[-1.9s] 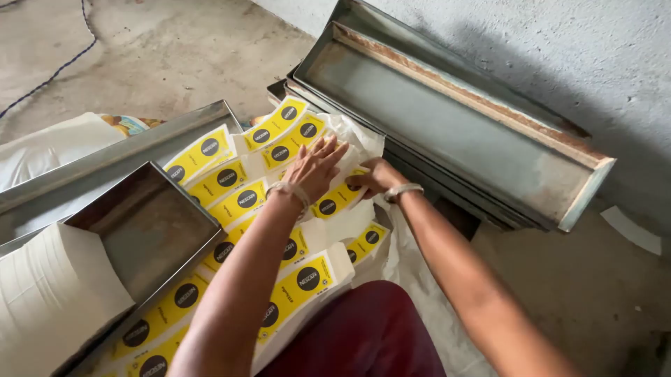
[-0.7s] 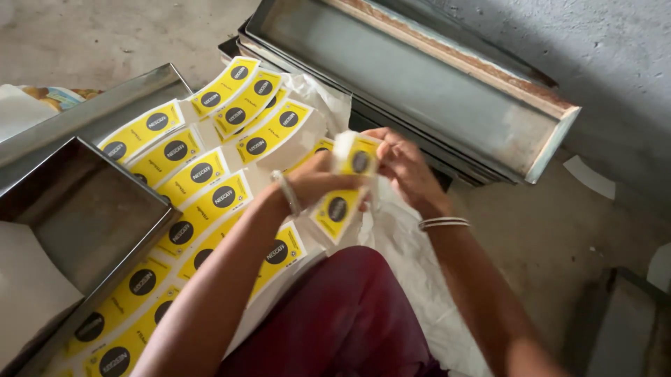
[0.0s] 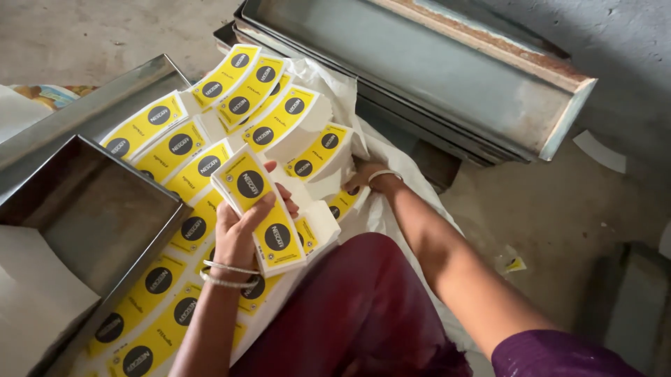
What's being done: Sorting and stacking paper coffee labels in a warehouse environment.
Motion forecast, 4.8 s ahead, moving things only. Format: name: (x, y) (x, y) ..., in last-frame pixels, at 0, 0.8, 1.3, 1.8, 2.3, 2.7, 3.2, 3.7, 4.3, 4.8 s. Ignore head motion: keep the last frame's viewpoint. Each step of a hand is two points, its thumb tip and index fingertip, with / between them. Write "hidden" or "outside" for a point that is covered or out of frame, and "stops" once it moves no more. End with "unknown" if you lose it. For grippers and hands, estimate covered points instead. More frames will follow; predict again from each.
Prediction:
stack of yellow coffee labels: (262, 210) (260, 231) outside (155, 365) (172, 290) (158, 338) (159, 365) outside (60, 234) outside
stack of yellow coffee labels: (343, 200) (461, 247) hidden hidden hidden hidden hidden hidden hidden hidden
left hand: (268, 199)/(270, 167) (267, 216)/(270, 178) (217, 374)/(223, 306) outside/(116, 355) outside (195, 369)/outside outside outside outside outside
right hand: (349, 191)/(358, 181) (483, 225)/(467, 214) outside/(171, 323) (219, 323)/(137, 338) (166, 310)/(142, 305) (203, 293)/(145, 294) (212, 322)/(155, 319) outside/(129, 372) (76, 252)/(84, 208) (67, 321)/(49, 294)

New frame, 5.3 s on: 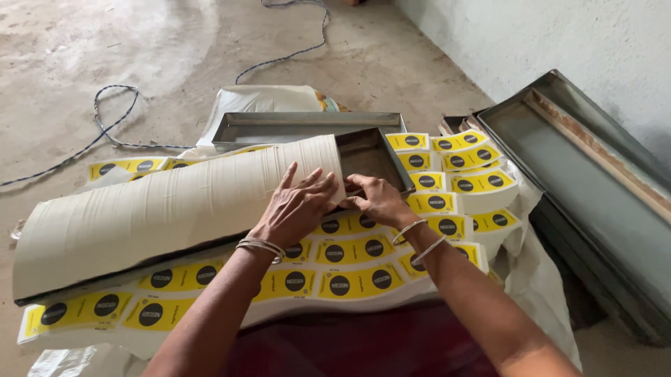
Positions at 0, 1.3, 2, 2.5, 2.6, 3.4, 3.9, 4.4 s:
stack of yellow coffee labels: hidden (468, 287) (477, 282) (479, 285) (479, 289) (442, 241) (384, 232) (385, 229)
left hand: (332, 208)/(336, 182) (511, 212)/(517, 209) (490, 247)/(493, 239) (487, 250)/(491, 245) (488, 250)/(492, 244) (455, 236)/(461, 223) (394, 224)/(395, 214) (397, 222)/(397, 209)
right hand: (341, 204)/(346, 180) (493, 277)/(491, 269) (489, 273)/(499, 257) (485, 282)/(493, 276) (484, 290)/(495, 284) (501, 218)/(505, 217) (488, 211)/(506, 211) (491, 210)/(489, 207)

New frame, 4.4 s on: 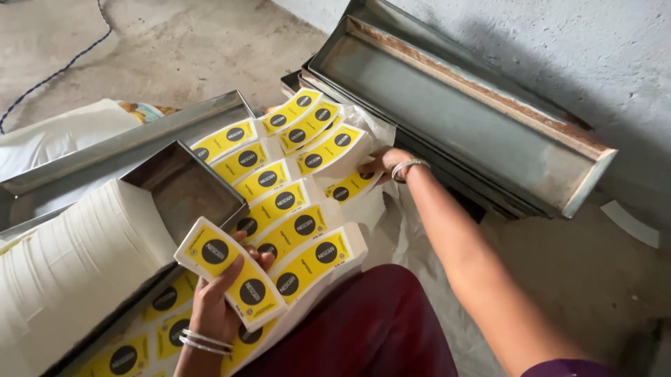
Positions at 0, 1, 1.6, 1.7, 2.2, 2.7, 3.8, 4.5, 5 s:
stack of yellow coffee labels: (233, 272) (340, 140) (337, 139) (336, 138) (333, 147) (328, 153) (303, 230) (270, 247) (265, 247)
left hand: (240, 260)/(242, 238) (358, 159)/(349, 130) (361, 146)/(349, 120) (361, 146)/(349, 121) (358, 149)/(347, 122) (357, 149)/(346, 125) (301, 219)/(322, 200) (271, 243)/(287, 227) (266, 242)/(280, 224)
right hand: (360, 171)/(359, 167) (358, 174)/(360, 172) (363, 170)/(374, 169) (361, 171)/(373, 171) (367, 164)/(368, 170) (360, 175)/(359, 163) (373, 137)/(370, 136) (366, 130)/(383, 130) (351, 119)/(357, 124)

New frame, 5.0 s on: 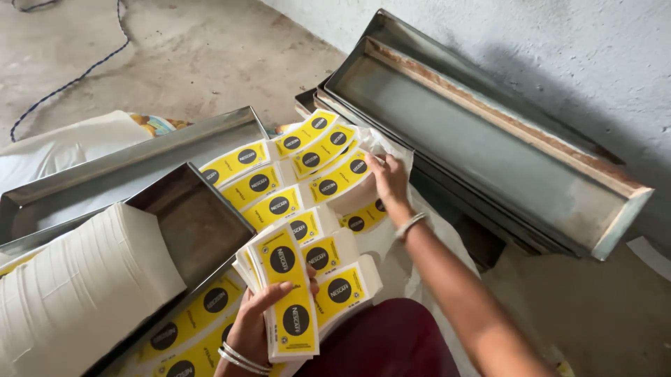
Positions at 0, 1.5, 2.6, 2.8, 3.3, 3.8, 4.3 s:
stack of yellow coffee labels: (284, 290) (329, 128) (347, 143) (386, 228) outside (209, 370) (227, 347)
stack of yellow coffee labels: (343, 177) (353, 180) (474, 220) hidden hidden hidden hidden
left hand: (287, 286)/(300, 264) (357, 150)/(321, 106) (378, 142)/(359, 127) (377, 194)/(399, 186) outside/(222, 311) outside/(156, 365) (254, 366)/(151, 322)
right hand: (373, 151)/(378, 155) (364, 167)/(376, 158) (503, 204)/(499, 195) (411, 187)/(403, 155) outside/(263, 356) outside/(191, 333) outside

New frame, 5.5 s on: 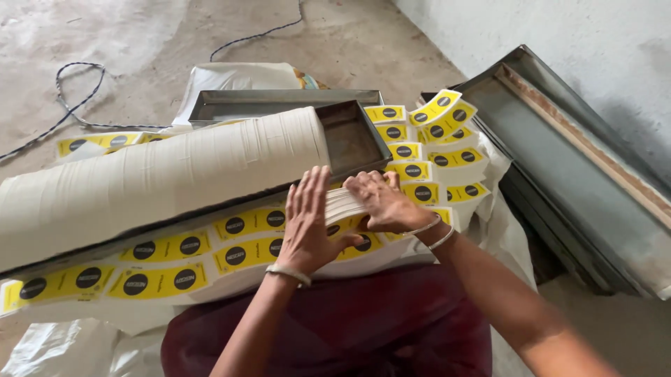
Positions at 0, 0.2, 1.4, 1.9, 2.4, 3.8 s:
stack of yellow coffee labels: (346, 207) (361, 201) (329, 216) (339, 206) (351, 207) (351, 200)
left hand: (361, 241)/(322, 168) (349, 234)/(334, 174) (277, 228)/(266, 202) (261, 233)/(241, 206) (361, 229)/(327, 165) (340, 223)/(305, 142)
right hand: (369, 226)/(349, 184) (376, 213)/(377, 165) (365, 227)/(341, 193) (333, 210)/(312, 198) (377, 215)/(349, 181) (360, 228)/(354, 186)

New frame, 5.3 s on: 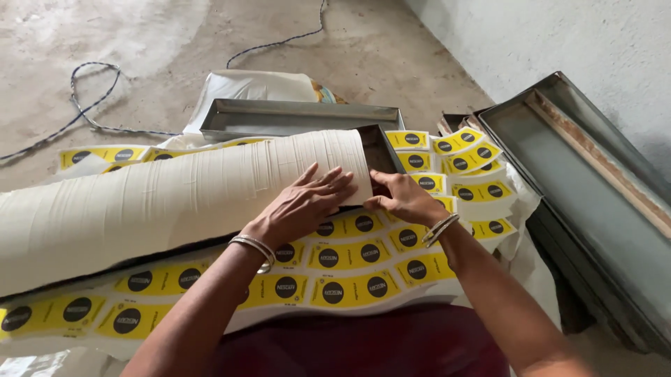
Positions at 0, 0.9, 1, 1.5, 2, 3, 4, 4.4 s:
metal tray filled with labels: (189, 209) (189, 209) (189, 209) (208, 217) (213, 214) (210, 213) (220, 207) (212, 214)
left hand: (333, 211)/(356, 185) (354, 212)/(369, 180) (351, 211)/(363, 183) (270, 150)/(259, 149) (270, 153)/(256, 153) (289, 249)/(321, 229) (277, 233)/(301, 211) (274, 170)/(276, 161)
right hand: (367, 204)/(367, 170) (367, 204)/(374, 171) (357, 207)/(371, 174) (372, 197)/(374, 175) (374, 196)/(376, 177) (375, 192)/(379, 174) stops

